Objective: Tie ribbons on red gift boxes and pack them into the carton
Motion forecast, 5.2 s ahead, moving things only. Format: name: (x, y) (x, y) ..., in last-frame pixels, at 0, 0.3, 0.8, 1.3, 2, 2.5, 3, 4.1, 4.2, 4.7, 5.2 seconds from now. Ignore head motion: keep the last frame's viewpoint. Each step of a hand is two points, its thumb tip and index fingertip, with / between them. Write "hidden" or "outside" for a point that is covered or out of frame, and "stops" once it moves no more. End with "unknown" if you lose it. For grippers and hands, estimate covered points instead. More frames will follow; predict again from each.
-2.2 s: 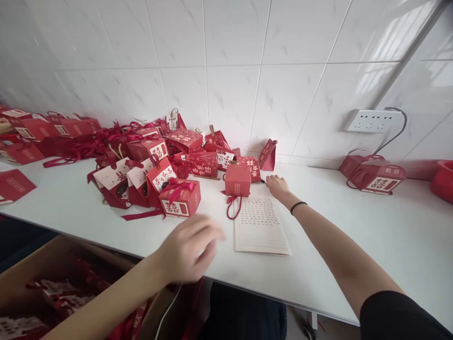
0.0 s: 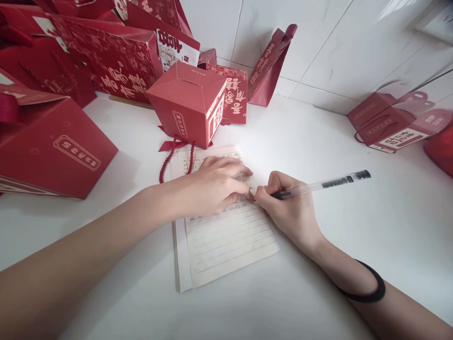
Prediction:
red gift box with ribbon bow and cord handle: (188, 104) (188, 104) (188, 104) (189, 103) (246, 109) (245, 155) (225, 165) (231, 170) (230, 173) (236, 175) (233, 178)
black and clear pen: (319, 186) (319, 186) (318, 182) (263, 210) stops
left hand: (238, 193)/(246, 205) (238, 193)/(248, 204) (236, 194)/(250, 202) (209, 132)/(182, 82) (204, 95)/(255, 129) (204, 98)/(217, 180) (205, 103)/(182, 145) (213, 104)/(225, 125) (210, 110)/(222, 128) (222, 131)/(227, 134) (224, 132)/(227, 136)
right hand: (260, 188)/(283, 201) (263, 189)/(283, 201) (268, 181)/(290, 193) (284, 162)/(275, 148) unknown

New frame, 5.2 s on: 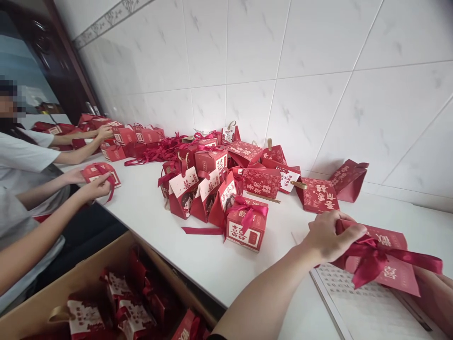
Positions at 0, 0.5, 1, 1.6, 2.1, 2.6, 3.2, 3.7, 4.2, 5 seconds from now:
red gift box with ribbon bow and cord handle: (375, 257) (375, 255) (367, 249) (374, 249) (376, 250) (386, 251) (369, 247) (377, 250) (376, 252) (379, 256)
left hand: (366, 227)/(355, 226) (365, 227)/(355, 225) (360, 219)/(351, 224) (369, 222)/(355, 222) (367, 221)/(358, 224) (373, 225)/(364, 226) (354, 216)/(350, 221) (384, 245)/(362, 221) (376, 244)/(361, 225) (391, 254)/(373, 229)

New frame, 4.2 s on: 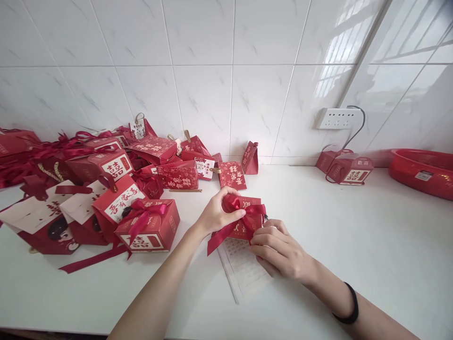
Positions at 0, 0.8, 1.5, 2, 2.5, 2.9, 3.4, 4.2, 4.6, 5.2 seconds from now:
red gift box with ribbon bow and cord handle: (243, 218) (246, 220) (244, 221) (213, 277) outside outside outside outside outside outside
left hand: (245, 211)/(239, 199) (250, 216)/(243, 200) (231, 211)/(231, 214) (184, 264)/(186, 279) outside outside outside outside outside outside
right hand: (262, 245)/(252, 253) (261, 211)/(268, 227) (263, 213)/(270, 230) (240, 255)/(250, 286) (223, 322)/outside outside outside outside outside outside

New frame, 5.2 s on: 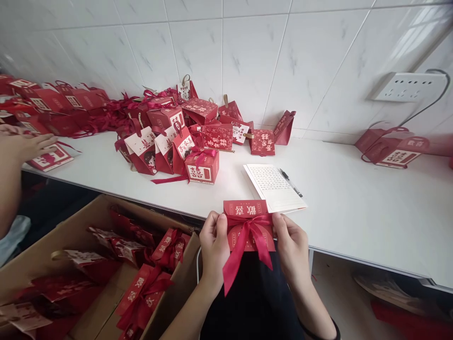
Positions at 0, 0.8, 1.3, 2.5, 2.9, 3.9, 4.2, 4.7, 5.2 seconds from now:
red gift box with ribbon bow and cord handle: (248, 226) (247, 217) (249, 217) (251, 218) (252, 217) (252, 219) (253, 219) (249, 219) (248, 220)
left hand: (223, 212)/(220, 233) (243, 215)/(239, 202) (247, 214)/(250, 213) (249, 212)/(250, 213) (250, 211)/(250, 211) (249, 212)/(250, 212) (252, 212)/(251, 211) (237, 203)/(227, 195) (236, 202)/(232, 202)
right hand: (275, 214)/(278, 233) (256, 246)/(241, 244) (271, 244)/(268, 236) (284, 256)/(277, 251) (256, 255)/(243, 247) (242, 275)/(235, 259) (271, 189)/(281, 215) (266, 204)/(270, 221) (267, 205)/(266, 217)

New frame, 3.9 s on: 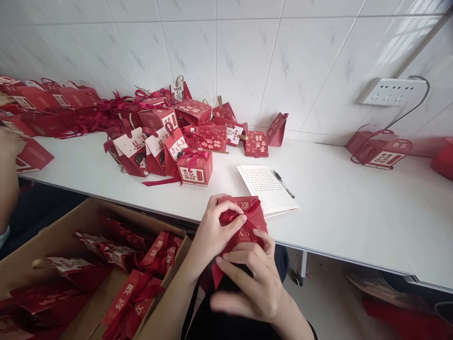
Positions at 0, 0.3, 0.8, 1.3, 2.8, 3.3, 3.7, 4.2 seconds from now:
left hand: (241, 215)/(242, 215) (243, 215)/(243, 214) (228, 206)/(219, 198) (227, 205)/(224, 205) (220, 207)/(220, 219) (220, 207)/(220, 217) (219, 203)/(219, 214) (238, 208)/(224, 204)
right hand: (231, 280)/(225, 263) (262, 191)/(272, 217) (257, 207)/(262, 223) (258, 207)/(258, 219) (265, 206)/(263, 219) (269, 204)/(268, 219) (265, 201)/(264, 216) (262, 220)/(263, 201)

